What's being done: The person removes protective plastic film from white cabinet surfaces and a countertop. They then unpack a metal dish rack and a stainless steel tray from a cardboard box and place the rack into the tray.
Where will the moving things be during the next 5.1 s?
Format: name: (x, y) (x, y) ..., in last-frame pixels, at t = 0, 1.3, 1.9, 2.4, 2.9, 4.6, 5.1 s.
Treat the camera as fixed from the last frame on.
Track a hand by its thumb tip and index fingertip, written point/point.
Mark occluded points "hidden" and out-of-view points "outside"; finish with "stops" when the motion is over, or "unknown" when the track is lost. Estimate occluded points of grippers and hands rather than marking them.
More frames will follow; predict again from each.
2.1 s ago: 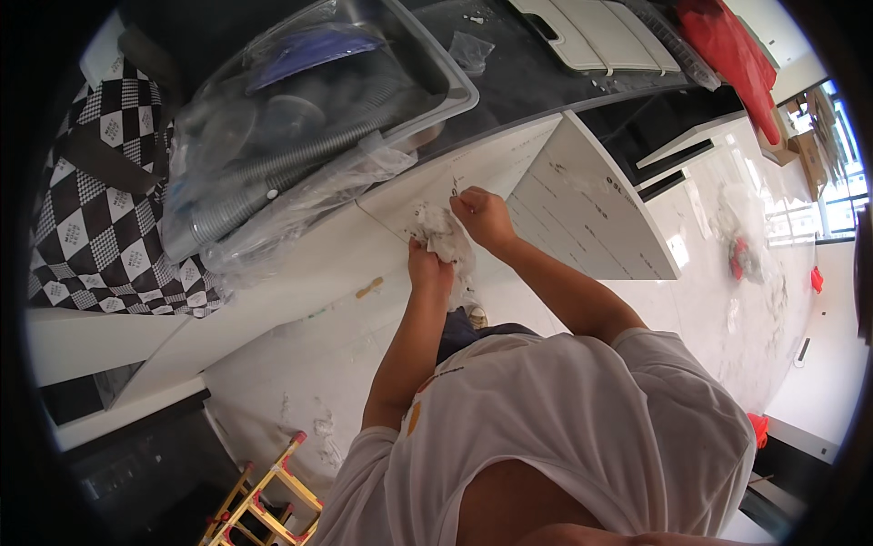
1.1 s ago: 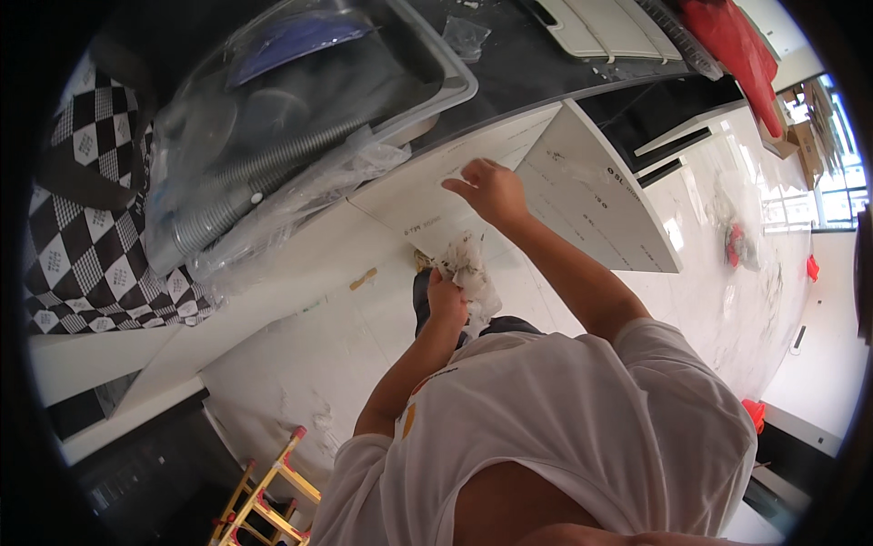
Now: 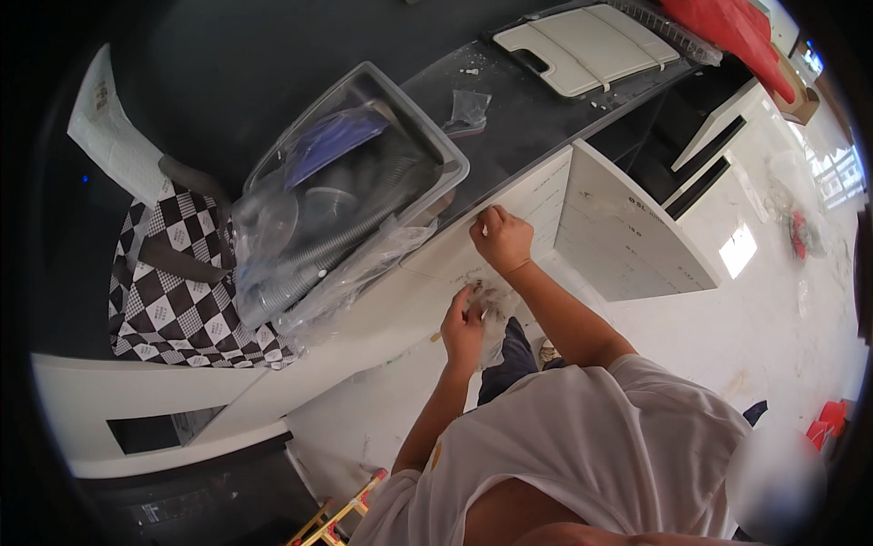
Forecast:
crumpled wad of plastic film: (486, 317) (476, 287) (504, 287) (510, 288) (520, 290) hidden (561, 268)
clear printed protective film sheet: (488, 259) (490, 256) (513, 242) (514, 238) (513, 239) (521, 243) (512, 230)
left hand: (476, 305)/(468, 285) (467, 281)/(461, 261) (497, 247)/(493, 221) (495, 246)/(497, 226) (497, 245)/(501, 229) (527, 214)/(521, 196) (542, 242)/(539, 227)
right hand: (483, 221)/(485, 220) (489, 221)/(493, 224) (496, 233)/(504, 233) (501, 221)/(514, 219) (505, 213)/(511, 212) (546, 243)/(552, 248) (527, 196)/(531, 196)

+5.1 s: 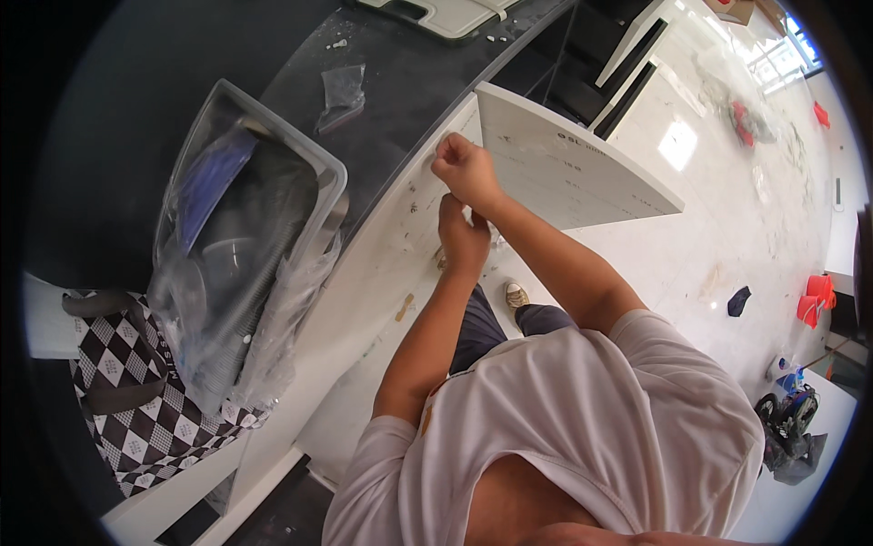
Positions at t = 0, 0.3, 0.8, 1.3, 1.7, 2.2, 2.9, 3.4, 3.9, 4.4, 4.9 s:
clear printed protective film sheet: (434, 202) (434, 204) (438, 188) (444, 180) (453, 171) (463, 175) (465, 175) (469, 184) (475, 172) (473, 195) (477, 211)
left hand: (470, 207)/(462, 192) (456, 188)/(438, 157) (459, 188)/(454, 166) (470, 200)/(470, 176) (471, 200)/(477, 176) (474, 206)/(482, 190) (479, 207)/(480, 194) (477, 203)/(474, 192) (475, 194)/(479, 181) (483, 216)/(486, 215) (506, 271)/(508, 266)
right hand: (439, 163)/(444, 162) (446, 175)/(452, 176) (450, 149)/(458, 150) (470, 159)/(477, 168) (467, 139)/(480, 145) (485, 161)/(489, 171) (490, 138)/(492, 144) (500, 185)/(499, 188) (487, 156)/(486, 161) (476, 165)/(477, 176) (498, 222)/(501, 228)

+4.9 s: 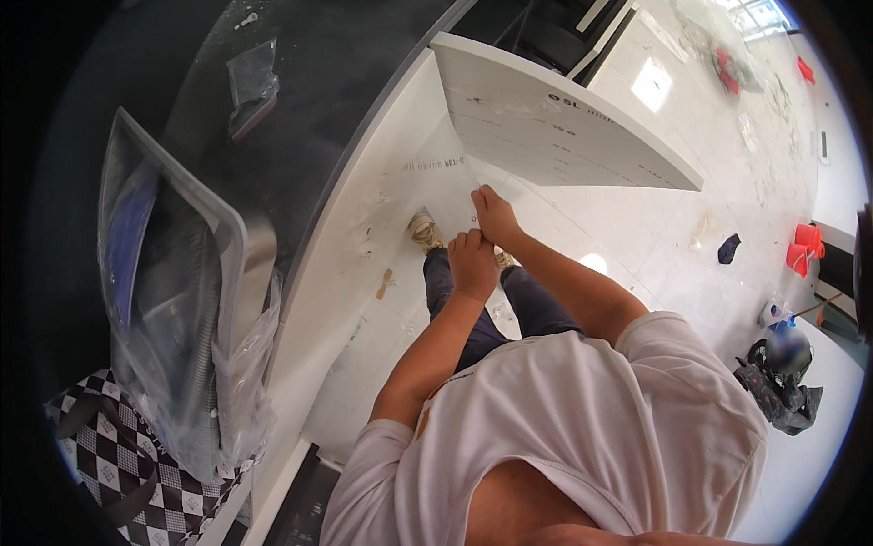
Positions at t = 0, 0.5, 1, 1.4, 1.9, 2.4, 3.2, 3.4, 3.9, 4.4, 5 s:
clear printed protective film sheet: (447, 184) (457, 228) (416, 243) (413, 273) (388, 268) (403, 239) (440, 234) (447, 231) (451, 235) (461, 229) (461, 228)
left hand: (489, 250)/(491, 244) (488, 301)/(492, 282) (462, 299)/(451, 282) (394, 283)/(400, 275) (350, 263)/(364, 255) (408, 264)/(416, 271) (473, 263)/(482, 263) (479, 273)/(484, 273) (451, 211)/(443, 174) (485, 225)/(482, 200) (475, 243)/(472, 233)
right hand: (474, 193)/(477, 199) (484, 238)/(483, 248) (378, 220)/(386, 216) (384, 245)/(385, 241) (381, 258)/(374, 247) (418, 267)/(422, 256) (468, 262)/(452, 252) (476, 261)/(461, 254) (467, 271)/(457, 264) (491, 286)/(483, 280) (454, 131)/(451, 141)

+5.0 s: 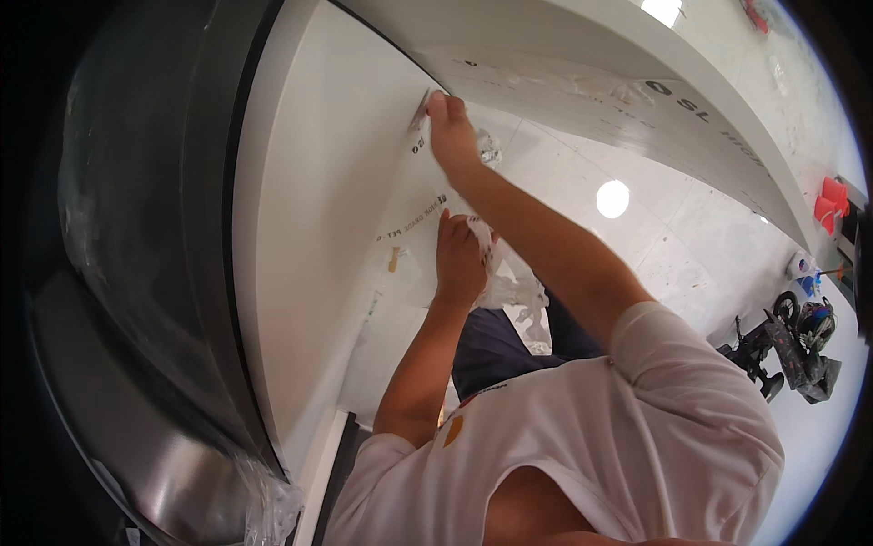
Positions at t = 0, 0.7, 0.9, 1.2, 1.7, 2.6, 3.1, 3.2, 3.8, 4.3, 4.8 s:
clear printed protective film sheet: (471, 225) (477, 194) (475, 186) (476, 212) (462, 252) (455, 247) (467, 223) (470, 220) (508, 225) (465, 228) (467, 191)
left hand: (490, 239)/(486, 226) (485, 183)/(455, 143) (479, 181)/(465, 142) (486, 209)/(481, 182) (483, 248)/(478, 235) (513, 234)/(500, 226) (537, 240)/(519, 223) (544, 246)/(531, 230) (588, 235)/(584, 220) (451, 191)/(431, 174) (463, 155)/(448, 139)
right hand: (443, 95)/(442, 105) (469, 133)/(481, 144) (483, 153)/(492, 164) (495, 197)/(502, 206) (436, 233)/(434, 219) (418, 258)/(404, 261) (466, 255)/(459, 255) (476, 256)/(469, 256) (527, 230)/(520, 227) (496, 229)/(494, 228) (472, 198)/(462, 187)

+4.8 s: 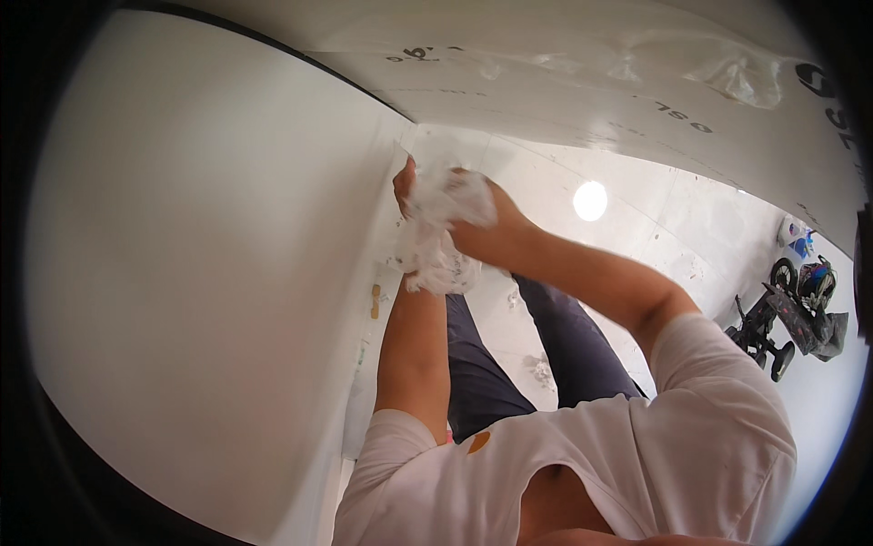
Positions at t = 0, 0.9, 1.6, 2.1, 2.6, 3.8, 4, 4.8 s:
clear printed protective film sheet: (439, 225) (451, 219) (460, 255) (441, 238) (437, 236) (430, 231) stops
left hand: (430, 184)/(412, 168) (457, 206)/(446, 194) (469, 257)/(471, 247) (460, 247)/(457, 236) (466, 256)/(458, 242) (478, 253)/(474, 241) stops
right hand: (444, 236)/(431, 224) (461, 168)/(449, 166) (497, 262)/(495, 250) (462, 173)/(443, 158) (438, 154)/(416, 149) (418, 147)/(409, 139) (423, 145)/(411, 135) (424, 151)/(422, 147)

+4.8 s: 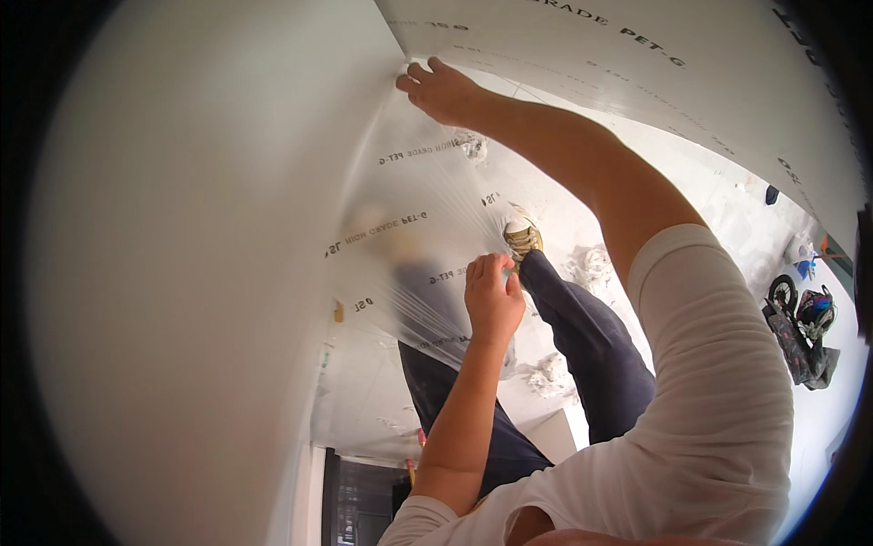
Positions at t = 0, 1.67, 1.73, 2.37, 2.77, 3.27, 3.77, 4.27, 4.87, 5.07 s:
crumpled wad of plastic film: (469, 145) (469, 145) (469, 145) (469, 145) (469, 145) (469, 145) (469, 145) (436, 205) (616, 288) (599, 278)
clear printed protective film sheet: (423, 229) (419, 248) (419, 257) (423, 306) (429, 283) (426, 299) (527, 253) (557, 293) (572, 319) (572, 315)
left hand: (512, 277)/(508, 261) (502, 296)/(493, 288) (499, 301)/(490, 296) (490, 375)/(480, 377) (508, 359)/(498, 348) (374, 280)/(372, 264) (366, 274)/(363, 263) (427, 210)/(401, 191) (606, 301)/(607, 283) (584, 290)/(586, 276)
right hand: (426, 102)/(423, 97) (435, 167)/(427, 160) (438, 178)/(430, 172) (481, 290)/(468, 282) (466, 194)/(471, 205) (429, 281)/(424, 273) (540, 265)/(544, 266) (561, 318)/(554, 312) (588, 302)/(578, 300) (581, 306)/(573, 302)

